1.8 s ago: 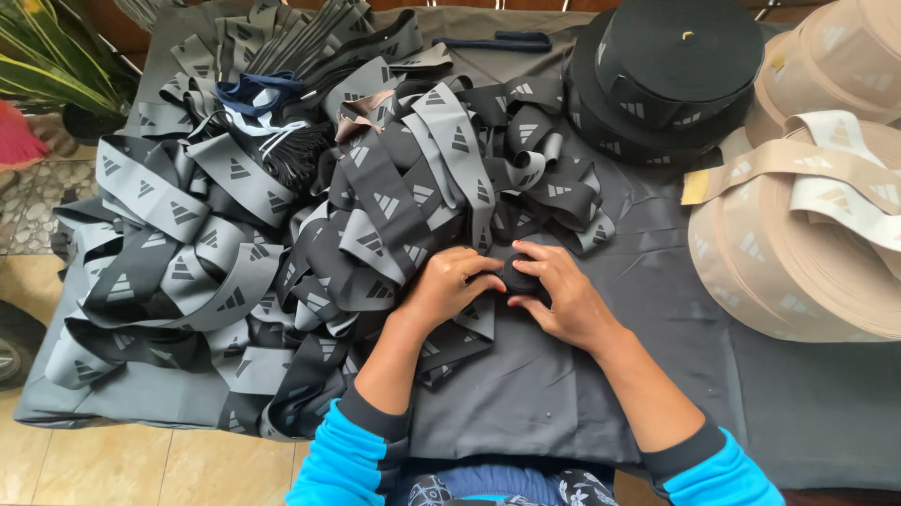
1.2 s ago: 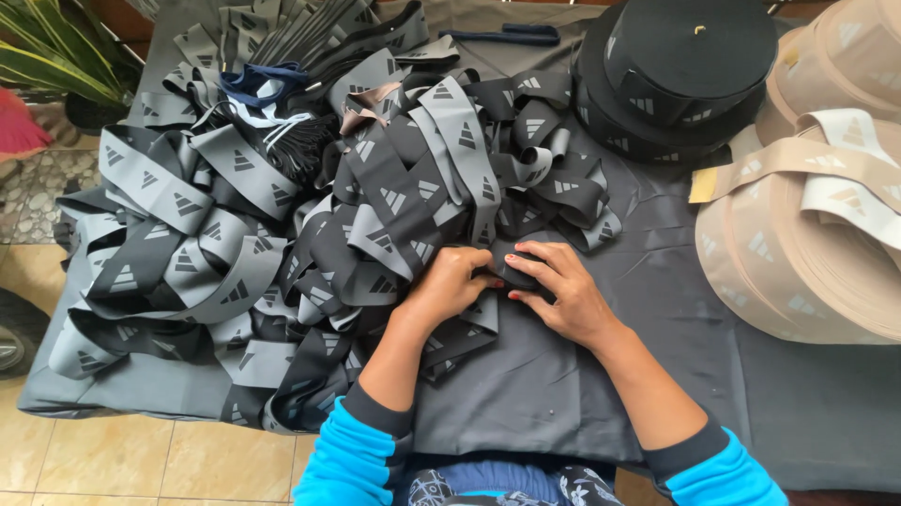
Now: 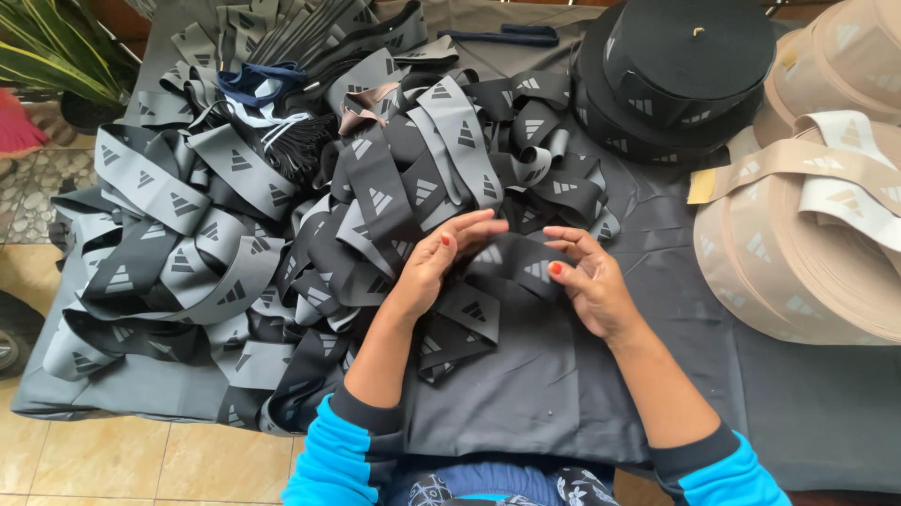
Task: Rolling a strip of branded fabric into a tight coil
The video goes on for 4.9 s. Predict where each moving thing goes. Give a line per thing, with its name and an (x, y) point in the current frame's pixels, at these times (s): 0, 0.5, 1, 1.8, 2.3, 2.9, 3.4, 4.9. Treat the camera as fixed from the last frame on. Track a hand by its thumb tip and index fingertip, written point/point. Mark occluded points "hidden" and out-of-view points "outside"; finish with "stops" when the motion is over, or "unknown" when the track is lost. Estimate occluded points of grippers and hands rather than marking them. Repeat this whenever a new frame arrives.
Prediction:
small black strap coil: (546, 267) (545, 276) (535, 280) (520, 284) (541, 274) (532, 279) (532, 281) (534, 272)
left hand: (450, 231)/(492, 209) (554, 331)/(545, 247) (533, 299)/(526, 260) (526, 307)/(516, 270) (517, 289)/(515, 258) (523, 300)/(520, 258) (520, 303)/(517, 259) (512, 294)/(511, 257)
right hand: (553, 265)/(551, 232) (560, 254)/(546, 236) (555, 252)/(532, 245) (511, 309)/(511, 255) (525, 291)/(532, 254) (515, 307)/(522, 245) (520, 297)/(517, 255) (523, 289)/(523, 249)

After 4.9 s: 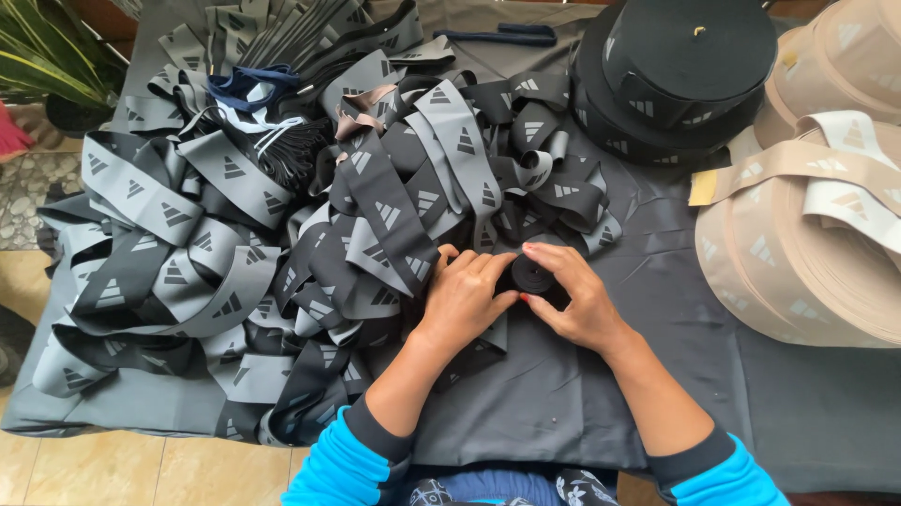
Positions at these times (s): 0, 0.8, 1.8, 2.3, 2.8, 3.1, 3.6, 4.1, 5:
left hand: (511, 295)/(510, 258) (509, 305)/(508, 263) (509, 287)/(504, 276) (506, 282)/(503, 276) (505, 292)/(523, 265) (524, 306)/(522, 263) (521, 308)/(518, 266) (507, 297)/(511, 264) (509, 300)/(508, 266)
right hand: (523, 292)/(523, 251) (509, 316)/(536, 236) (510, 299)/(536, 237) (525, 302)/(529, 254) (517, 305)/(543, 264) (514, 319)/(533, 254) (512, 322)/(520, 247) (520, 298)/(524, 259) (522, 303)/(520, 255)

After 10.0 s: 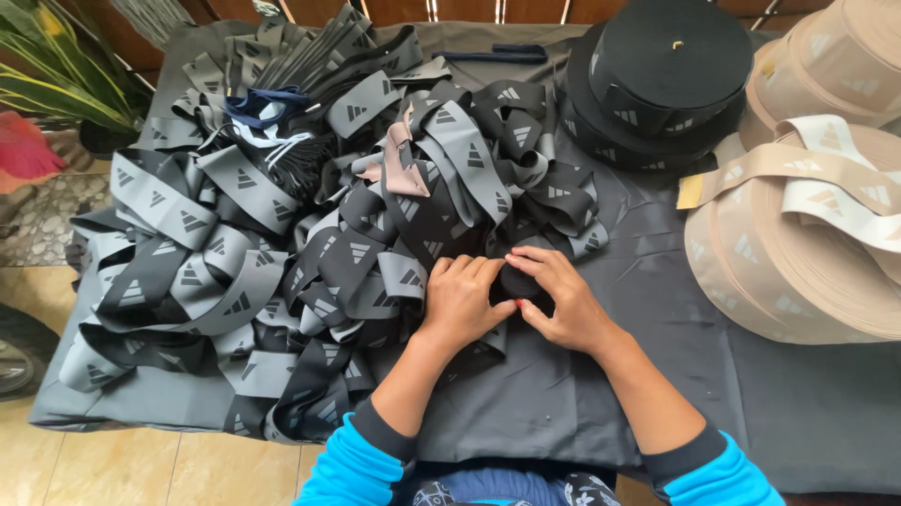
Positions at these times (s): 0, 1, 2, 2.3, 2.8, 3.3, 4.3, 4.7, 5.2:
small black strap coil: (521, 278) (526, 288) (544, 295) (543, 297) (543, 298) (544, 303) (537, 316) stops
tangled black and grey logo strap: (415, 204) (425, 212) (437, 201) (436, 183) (432, 164) (441, 175) (460, 177) (466, 209) (447, 190)
pinkish beige fabric scrap: (398, 163) (398, 163) (421, 210) (394, 165) (386, 121) (403, 110) (450, 91) (502, 170) (555, 251)
left hand: (513, 299)/(501, 264) (508, 311)/(500, 280) (450, 288)/(453, 252) (403, 229)/(424, 197) (399, 201)/(418, 153) (427, 189)/(428, 148) (451, 163)/(434, 123) (545, 352)/(583, 329) (509, 217)/(503, 124)
right hand: (515, 300)/(510, 259) (521, 319)/(519, 261) (522, 316)/(530, 274) (523, 320)/(531, 278) (523, 319)/(532, 278) (525, 327)/(531, 285) (522, 343)/(524, 296) (532, 341)/(529, 277) (522, 342)/(524, 285)

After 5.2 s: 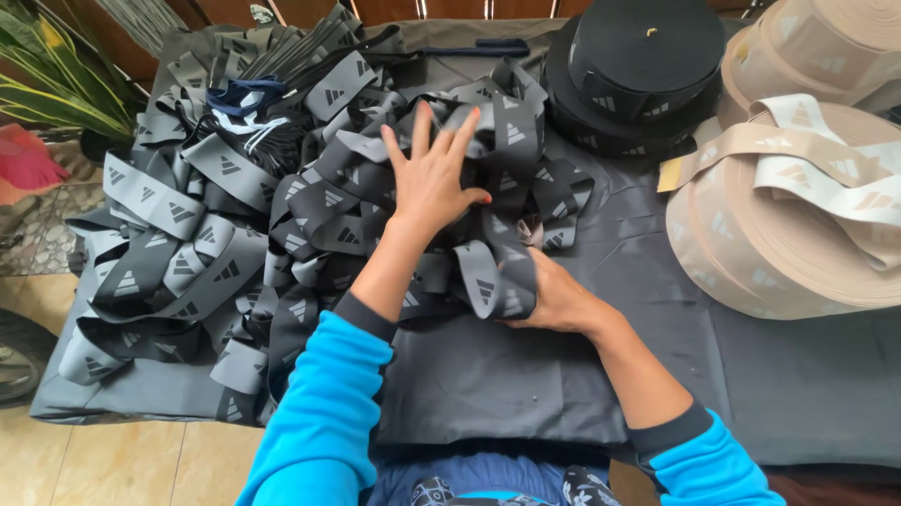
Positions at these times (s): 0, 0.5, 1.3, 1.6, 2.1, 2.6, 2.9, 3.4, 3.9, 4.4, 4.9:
small black strap coil: (515, 298) (519, 294) (517, 297) (514, 296) (513, 290) (522, 273) (508, 297) (508, 291) stops
left hand: (486, 202)/(474, 110) (372, 101)/(394, 86) (467, 197)/(467, 172) (481, 139)/(493, 113) (451, 158)/(459, 151) (461, 299)/(473, 273) (452, 258)/(457, 233) (464, 292)/(496, 266) (480, 289)/(473, 291) (476, 301)/(464, 310) (499, 306)/(485, 269)
right hand: (501, 322)/(501, 267) (499, 319)/(506, 271) (496, 325)/(505, 278) (498, 318)/(508, 275) (496, 315)/(504, 270) (498, 290)/(518, 254) (487, 317)/(497, 278) (490, 313)/(500, 274) (487, 308)/(502, 271) stops

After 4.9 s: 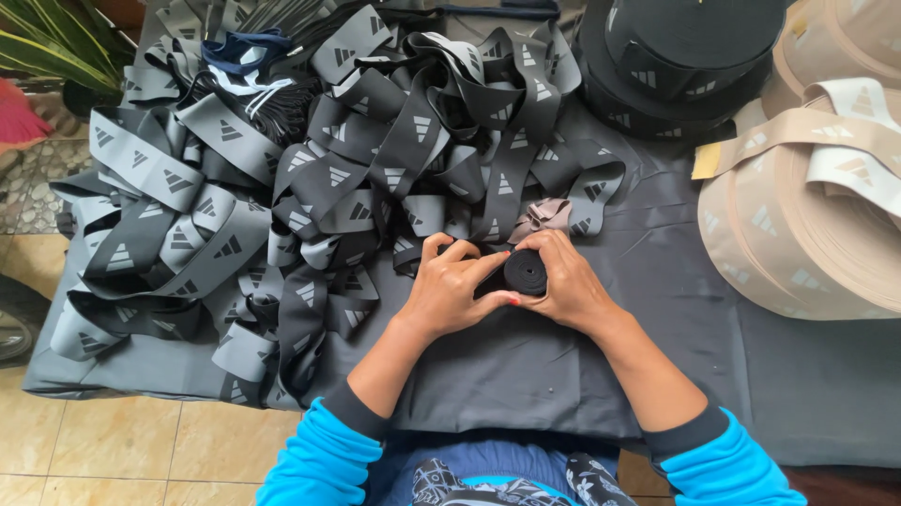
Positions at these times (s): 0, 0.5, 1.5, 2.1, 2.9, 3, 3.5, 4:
left hand: (518, 294)/(505, 254) (507, 280)/(500, 255) (507, 280)/(491, 256) (498, 274)/(487, 270) (503, 288)/(483, 294) stops
right hand: (503, 297)/(520, 250) (505, 294)/(507, 241) (511, 293)/(516, 239) (513, 298)/(515, 231) (504, 303)/(510, 255) (503, 304)/(511, 258) (504, 310)/(519, 258) (501, 313)/(510, 257)

